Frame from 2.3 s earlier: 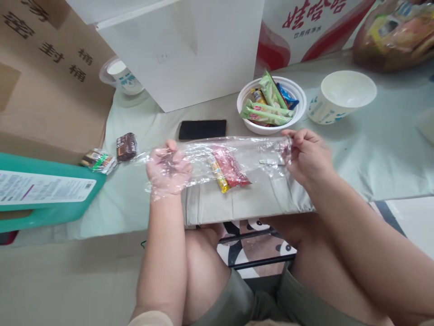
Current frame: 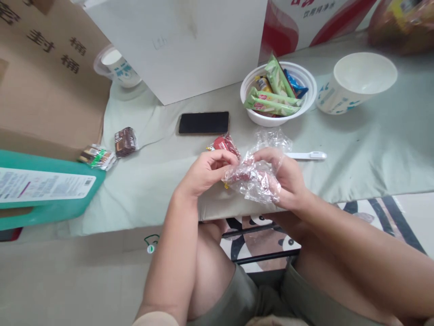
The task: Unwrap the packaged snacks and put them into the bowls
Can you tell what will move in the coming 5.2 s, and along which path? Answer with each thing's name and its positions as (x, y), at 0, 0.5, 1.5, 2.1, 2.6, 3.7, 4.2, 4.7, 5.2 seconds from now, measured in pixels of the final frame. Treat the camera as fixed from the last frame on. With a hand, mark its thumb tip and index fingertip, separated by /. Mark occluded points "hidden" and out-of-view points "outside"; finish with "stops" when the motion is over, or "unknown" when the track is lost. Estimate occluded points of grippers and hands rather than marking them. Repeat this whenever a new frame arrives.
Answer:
clear plastic wrap: (258, 172) (252, 171) (251, 155) (246, 151) (263, 174) (247, 156) (249, 166) (247, 153) (241, 156)
left hand: (242, 170)/(238, 166) (243, 170)/(236, 169) (244, 168)/(225, 184) (231, 159)/(231, 146) (216, 141)/(229, 145) (247, 165)/(244, 151) (231, 144)/(233, 160) (238, 156)/(236, 150) (244, 160)/(235, 153)
right hand: (257, 173)/(249, 168) (243, 184)/(253, 152) (260, 148)/(267, 137) (242, 178)/(234, 161) (260, 151)/(259, 160) (248, 169)/(249, 163) (262, 158)/(251, 160) (259, 153)/(267, 150) (252, 166)/(255, 164)

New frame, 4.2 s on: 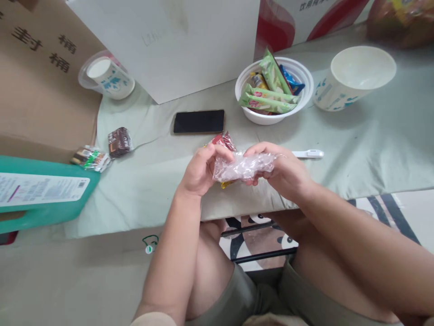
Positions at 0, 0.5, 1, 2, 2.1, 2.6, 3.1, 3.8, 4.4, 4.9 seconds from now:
clear plastic wrap: (243, 167) (242, 154) (236, 156) (231, 149) (231, 149) (228, 147) (241, 161) (243, 136) (252, 120) (305, 96)
left hand: (223, 145)/(227, 161) (232, 156)/(231, 150) (237, 161)/(229, 153) (233, 150)/(224, 150) (234, 151)/(223, 150) (232, 149)/(222, 149) (243, 162)/(235, 164) (244, 148)/(239, 150) (252, 130)/(235, 130) (308, 109)/(277, 99)
right hand: (255, 159)/(245, 160) (253, 153)/(261, 150) (245, 168)/(249, 165) (247, 161)/(253, 169) (247, 162)/(253, 170) (248, 160)/(256, 169) (236, 173)/(239, 161) (246, 148)/(254, 148) (259, 148)/(265, 159) (289, 134)/(290, 145)

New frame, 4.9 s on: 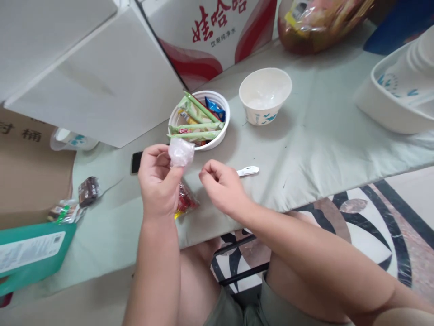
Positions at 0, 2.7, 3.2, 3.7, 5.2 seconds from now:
clear plastic wrap: (181, 152) hidden hidden (262, 97) (262, 97)
brown cocoa snack packet: (88, 191) (91, 199) (112, 199) (153, 200) (169, 176)
white utility knife: (247, 171) (59, 195) hidden hidden (178, 182)
left hand: (189, 161)/(171, 153) (89, 213)/(93, 228) (76, 217)/(81, 233) (132, 213)/(142, 204) (151, 173)/(158, 160)
right hand: (200, 174)/(205, 182) (85, 207)/(79, 197) unknown

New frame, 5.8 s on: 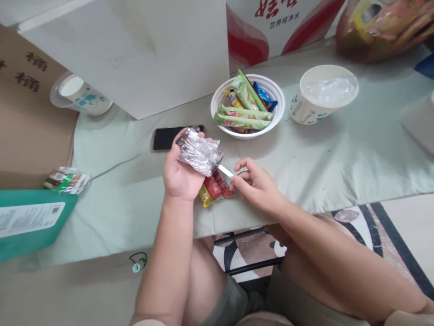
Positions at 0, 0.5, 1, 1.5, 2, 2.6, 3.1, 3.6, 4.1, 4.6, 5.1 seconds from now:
brown cocoa snack packet: (199, 151) (198, 158) (215, 166) (222, 166) (213, 152) (216, 152) (203, 154) (226, 161) (218, 155) (215, 157) (207, 155)
clear plastic wrap: (200, 152) (198, 158) (218, 168) (230, 156) (214, 128) (215, 129) (191, 141) (237, 130) (217, 138) (209, 145) (201, 149)
white utility knife: (227, 172) (261, 153) (277, 154) stops
left hand: (175, 138)/(188, 132) (169, 145)/(184, 131) (204, 153)/(203, 133) (219, 159)/(227, 142) (204, 143)/(215, 136) (208, 143)/(212, 131) (185, 142)/(198, 130) (235, 164)/(221, 139) (215, 146)/(210, 130) (204, 145)/(213, 132) (191, 143)/(199, 129)
right hand: (229, 177)/(235, 173) (257, 159)/(256, 149) (227, 170)/(232, 170) (262, 128)/(258, 135) (227, 170)/(223, 163) (235, 166)/(235, 158) (245, 184)/(246, 191) (225, 182)/(234, 168) (233, 166)/(240, 167) (228, 172)/(234, 171) (238, 164)/(242, 159)

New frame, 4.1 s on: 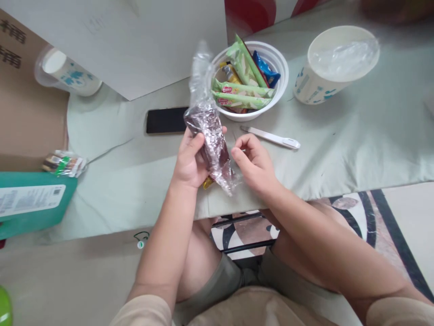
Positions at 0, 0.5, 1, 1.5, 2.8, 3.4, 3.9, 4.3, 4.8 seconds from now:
brown cocoa snack packet: (210, 139) (207, 141) (199, 138) (212, 137) (217, 142) (225, 140) (233, 146) (229, 153) (243, 152)
clear plastic wrap: (207, 120) (200, 127) (191, 132) (205, 128) (211, 133) (221, 126) (234, 137) (231, 157) (245, 158)
left hand: (204, 127)/(201, 111) (194, 127)/(204, 113) (180, 125)/(189, 110) (196, 124)/(200, 109) (206, 142)/(208, 120) (217, 144)/(220, 124) (232, 139)/(228, 121) (228, 136)/(228, 129) (220, 134)/(240, 123)
right hand: (224, 149)/(233, 152) (220, 156)/(227, 155) (229, 147)/(236, 142) (255, 133)/(257, 133) (226, 155)/(237, 159) (237, 155)/(234, 142) (224, 192)/(209, 189) (247, 151)/(240, 131) (269, 119)/(272, 129)

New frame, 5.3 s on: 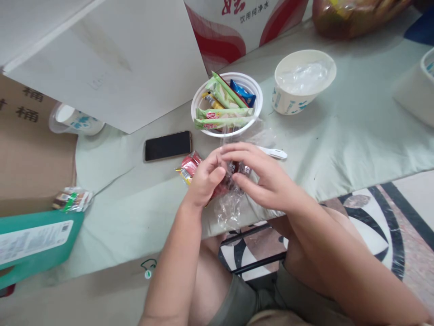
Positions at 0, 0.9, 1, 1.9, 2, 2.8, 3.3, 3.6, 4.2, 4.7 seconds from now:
brown cocoa snack packet: (232, 172) (235, 166) (235, 165) (252, 155) (260, 149) (223, 107) (230, 103) stops
clear plastic wrap: (234, 179) (213, 186) (209, 191) (186, 168) (185, 160) (187, 175) (192, 177) (191, 177) (219, 170) (248, 169)
left hand: (227, 165)/(227, 163) (191, 165)/(196, 173) (186, 161)/(193, 171) (144, 157)/(151, 165) (147, 158)/(153, 167) (151, 171)/(154, 179) (157, 164)/(160, 176) (151, 162)/(163, 171) (161, 167)/(151, 150) (200, 193)/(198, 161)
right hand: (232, 175)/(220, 165) (221, 171)/(224, 151) (220, 168)/(220, 154) (241, 149)/(247, 144) (249, 144)/(257, 140) (233, 117)/(232, 96) (241, 138)/(239, 115) (230, 155)/(240, 139) (251, 139)/(264, 143) (252, 140)/(263, 139)

